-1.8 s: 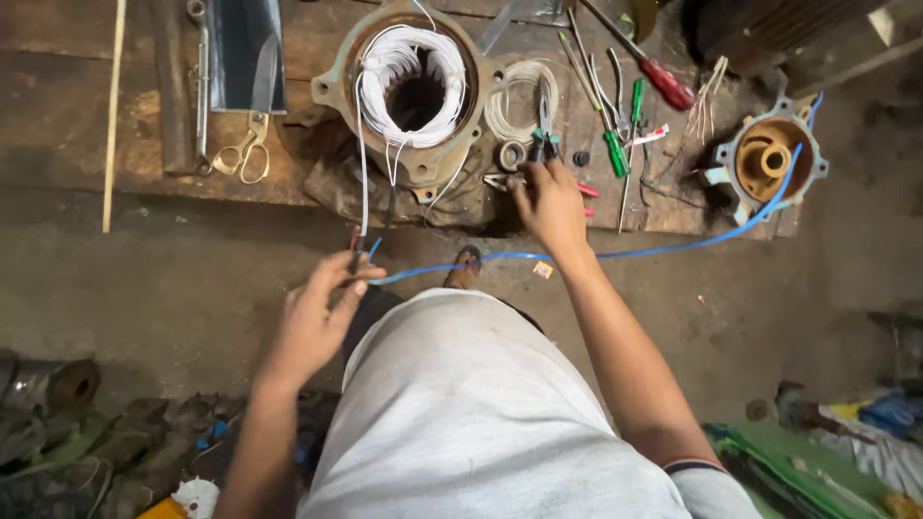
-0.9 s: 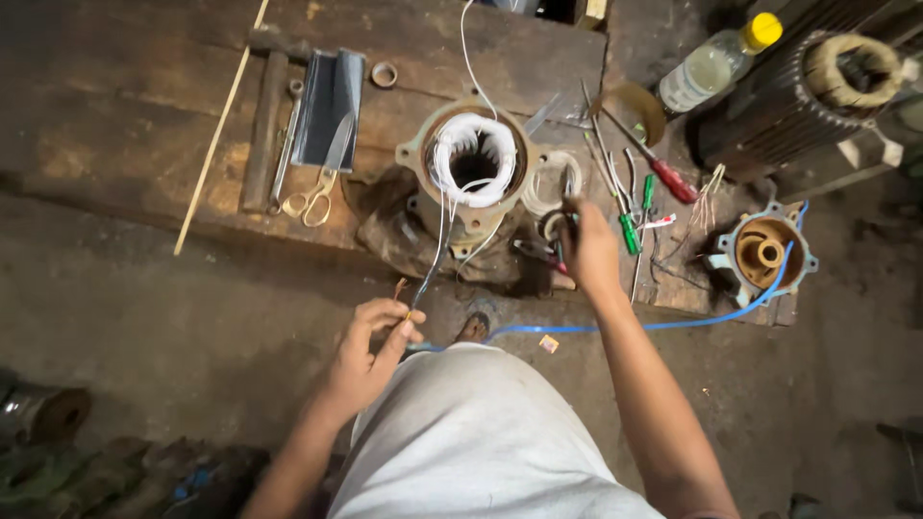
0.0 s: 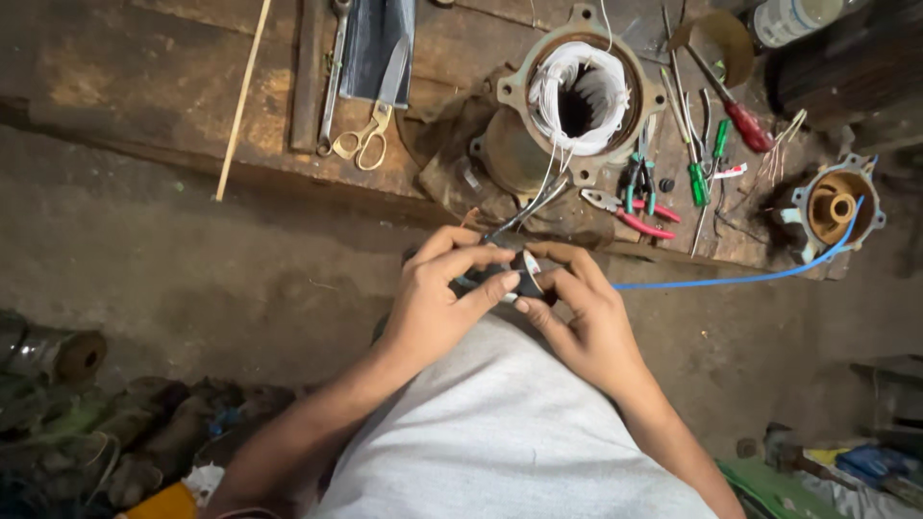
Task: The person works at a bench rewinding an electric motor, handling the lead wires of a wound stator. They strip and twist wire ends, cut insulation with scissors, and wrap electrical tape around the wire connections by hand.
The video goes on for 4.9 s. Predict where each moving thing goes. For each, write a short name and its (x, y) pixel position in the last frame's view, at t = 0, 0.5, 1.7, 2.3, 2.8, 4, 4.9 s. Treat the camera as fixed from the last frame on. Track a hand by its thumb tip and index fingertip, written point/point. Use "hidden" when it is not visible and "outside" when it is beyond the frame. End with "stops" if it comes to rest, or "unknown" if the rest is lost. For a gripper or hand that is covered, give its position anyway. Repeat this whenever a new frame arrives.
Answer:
black electrical tape roll: (528, 274) (569, 258) (509, 208) (493, 224) (462, 186) (482, 197) (469, 203)
blue power cable: (642, 285) (677, 278) (654, 293) (643, 291) (637, 294) (636, 301) (641, 291)
taped stator lead wires: (512, 221) (530, 204) (515, 186) (505, 184) (505, 183) (510, 213) (503, 220)
left hand: (512, 282)/(504, 252) (502, 267)/(493, 244) (470, 234)/(467, 217) (461, 221)/(464, 202) (469, 221)/(455, 209) (467, 222)/(456, 213) (477, 225)/(462, 216)
right hand: (521, 303)/(534, 287) (559, 296)/(561, 281) (507, 237)/(510, 230) (495, 260)/(501, 247) (492, 208)/(519, 146) (516, 222)/(534, 164) (517, 238)/(537, 219)

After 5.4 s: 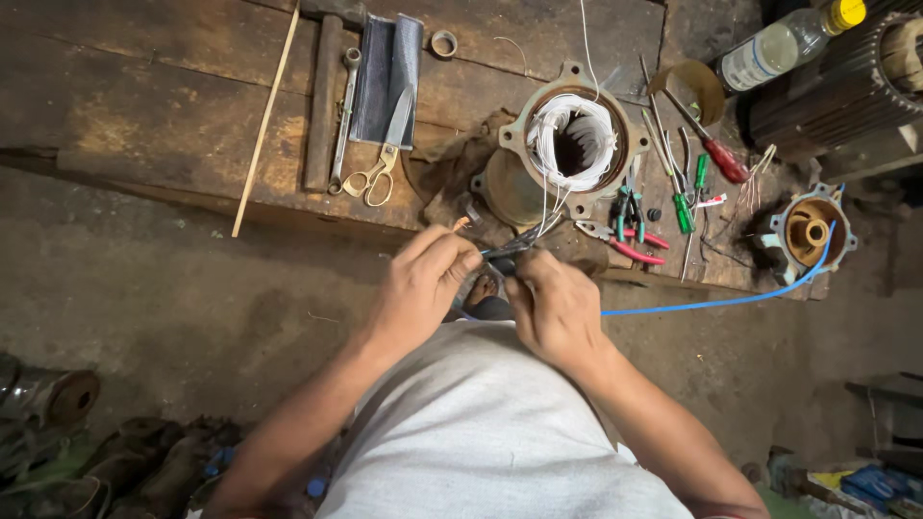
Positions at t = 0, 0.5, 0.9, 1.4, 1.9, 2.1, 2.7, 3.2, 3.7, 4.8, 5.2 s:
black electrical tape roll: (503, 267) (471, 219) (508, 259) (474, 216) (502, 225) (502, 245) (502, 241) (491, 212) (497, 241) (482, 195) (508, 233)
blue power cable: (635, 311) (637, 314) (645, 321) (639, 318) (668, 315) (660, 312) (727, 318) (778, 320) (739, 312) (736, 300) (731, 301)
taped stator lead wires: (516, 245) (515, 244) (520, 237) (514, 232) (528, 225) (502, 230) (519, 207) (514, 223) (505, 216) (500, 206) (508, 203)
left hand: (480, 257)/(472, 250) (489, 235)/(469, 256) (478, 241)/(472, 233) (490, 236)/(475, 238) (497, 252)/(472, 251) (482, 224)/(459, 242) (487, 251)/(481, 222) (492, 244)/(469, 243) (476, 233)/(461, 230) (478, 222)/(467, 229) (479, 229)/(466, 222)
right hand: (513, 276)/(521, 265) (521, 270)/(537, 256) (531, 269)/(549, 250) (514, 252)/(525, 239) (541, 238)/(545, 211) (518, 244)/(533, 231) (530, 229)/(536, 222) (532, 214)/(523, 188) (514, 231)/(524, 215) (531, 198)/(531, 185) (534, 196)/(536, 181)

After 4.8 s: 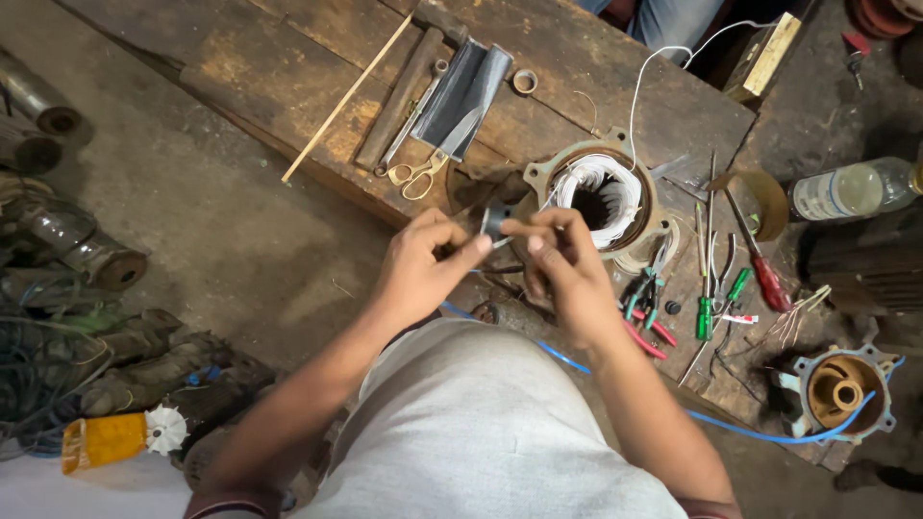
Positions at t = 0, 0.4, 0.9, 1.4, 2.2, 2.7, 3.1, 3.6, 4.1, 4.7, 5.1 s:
black electrical tape roll: (495, 223) (508, 267) (498, 243) (498, 226) (501, 277) (528, 273) (542, 326) (605, 260) (509, 309) (511, 305) (471, 284)
blue power cable: (699, 415) (692, 413) (682, 406) (677, 408) (702, 434) (713, 446) (721, 450) (710, 443) (668, 440) (668, 445) (684, 450)
taped stator lead wires: (508, 239) (515, 238) (521, 233) (514, 243) (527, 245) (540, 240) (525, 234) (518, 265) (506, 275) (495, 277) (503, 265)
left hand: (481, 246)/(472, 249) (478, 252)/(471, 242) (484, 244)/(473, 242) (483, 241)/(470, 243) (506, 247)/(488, 247) (514, 259)/(516, 248) (511, 252)/(498, 245) (486, 280)/(477, 252) (479, 325)/(474, 304) (454, 295)/(448, 276) (455, 304)/(455, 264)
right hand: (537, 242)/(544, 231) (543, 242)/(551, 230) (512, 266)/(520, 252) (527, 254)/(529, 232) (510, 279)/(504, 247) (518, 279)/(529, 269) (559, 328)/(542, 304) (649, 245)/(603, 248) (513, 338)/(519, 324) (512, 326)/(526, 321) (482, 303)/(491, 296)

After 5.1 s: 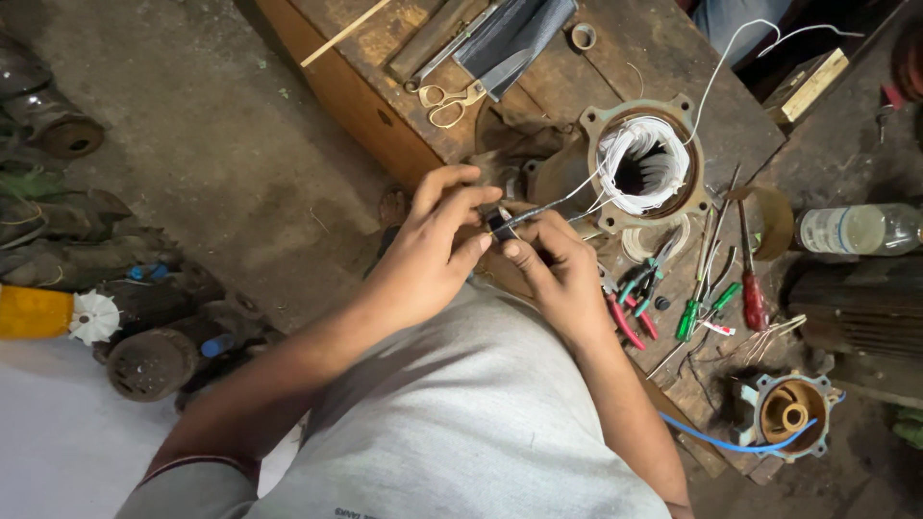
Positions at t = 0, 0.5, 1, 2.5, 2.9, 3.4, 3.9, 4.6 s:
black electrical tape roll: (500, 225) (525, 239) (516, 244) (535, 221) (524, 153) (546, 177) (537, 193) (545, 181)
blue power cable: (685, 430) (694, 437) (710, 446) (651, 368) (626, 349) (648, 349) (627, 336) (624, 345)
taped stator lead wires: (539, 212) (555, 211) (529, 221) (549, 211) (545, 219) (559, 212) (563, 207) (565, 191)
left hand: (480, 241)/(493, 197) (493, 243)/(495, 225) (497, 233)/(485, 217) (503, 206)/(507, 190) (534, 183)/(509, 205) (520, 215)/(521, 194) (522, 192)/(513, 185) (523, 183)/(511, 176)
right hand: (505, 248)/(514, 244) (525, 280)/(523, 245) (534, 243)/(553, 202) (551, 236)/(572, 229) (542, 237)/(565, 236) (580, 225)/(600, 211) (552, 222)/(572, 221) (553, 218)/(580, 214)

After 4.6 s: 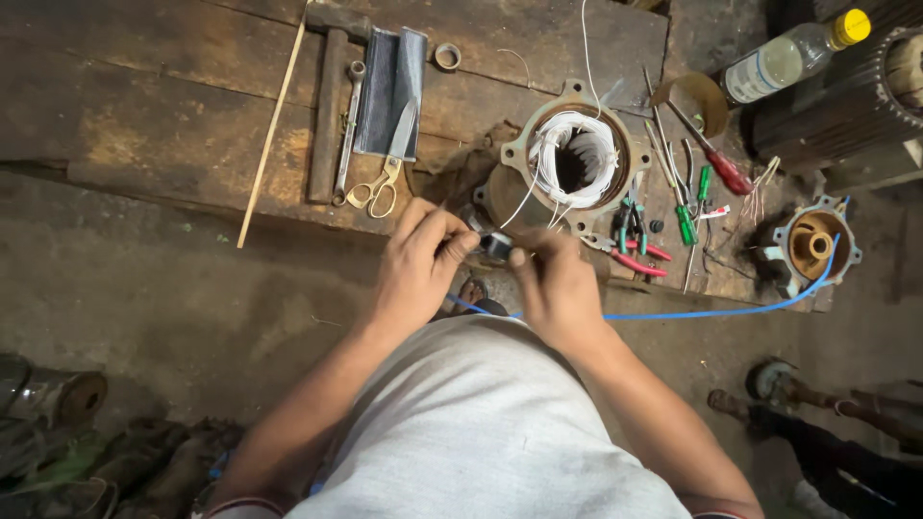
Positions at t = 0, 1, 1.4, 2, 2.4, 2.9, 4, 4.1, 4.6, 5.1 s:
black electrical tape roll: (496, 247) (484, 202) (506, 241) (499, 239) (512, 254) (650, 332) (636, 211) stops
blue power cable: (642, 317) (650, 313) (666, 310) (695, 317) (706, 325) (727, 324) (655, 317) (653, 320) (700, 354) (700, 353)
taped stator lead wires: (513, 221) (509, 215) (506, 216) (506, 213) (511, 219) (479, 200) (530, 268) (539, 282) (580, 300) (582, 299)
left hand: (475, 237)/(461, 232) (473, 231)/(467, 242) (477, 232)/(464, 230) (491, 232)/(475, 233) (502, 230)/(484, 235) (471, 210)/(463, 231) (526, 254)/(536, 245) (531, 240)/(555, 219) (565, 231)/(583, 237) (568, 209)/(589, 217)
right hand: (519, 251)/(538, 236) (529, 227)/(538, 211) (536, 218)/(547, 209) (497, 252)/(506, 242) (501, 265)/(495, 246) (542, 279)/(540, 300) (511, 306)/(478, 274) (504, 330)/(493, 298) (572, 367)/(585, 351) (566, 365)/(585, 355)

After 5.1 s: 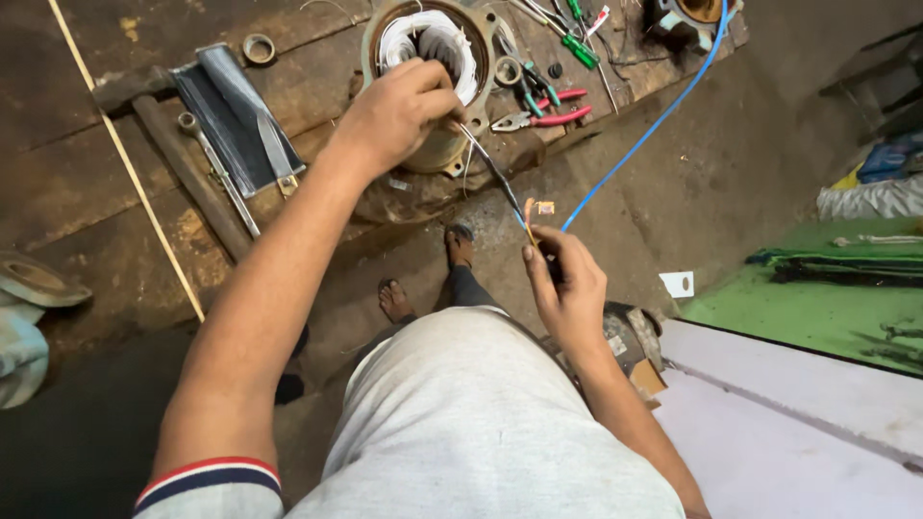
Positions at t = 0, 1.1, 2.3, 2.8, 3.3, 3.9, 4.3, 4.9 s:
blue power cable: (627, 159) (624, 169) (608, 162) (623, 150) (619, 149) (625, 154) (625, 154) (618, 150)
long white lead wire: outside outside outside outside outside outside outside (490, 226)
left hand: (435, 113)/(457, 108) (443, 118)/(468, 107) outside/(314, 1) unknown
right hand: (527, 250)/(537, 231) (531, 267)/(536, 261) (521, 266)/(534, 266) (530, 255)/(542, 254) (534, 252)/(545, 249) (524, 265)/(529, 259) (529, 256)/(535, 251) (542, 234)/(543, 217)

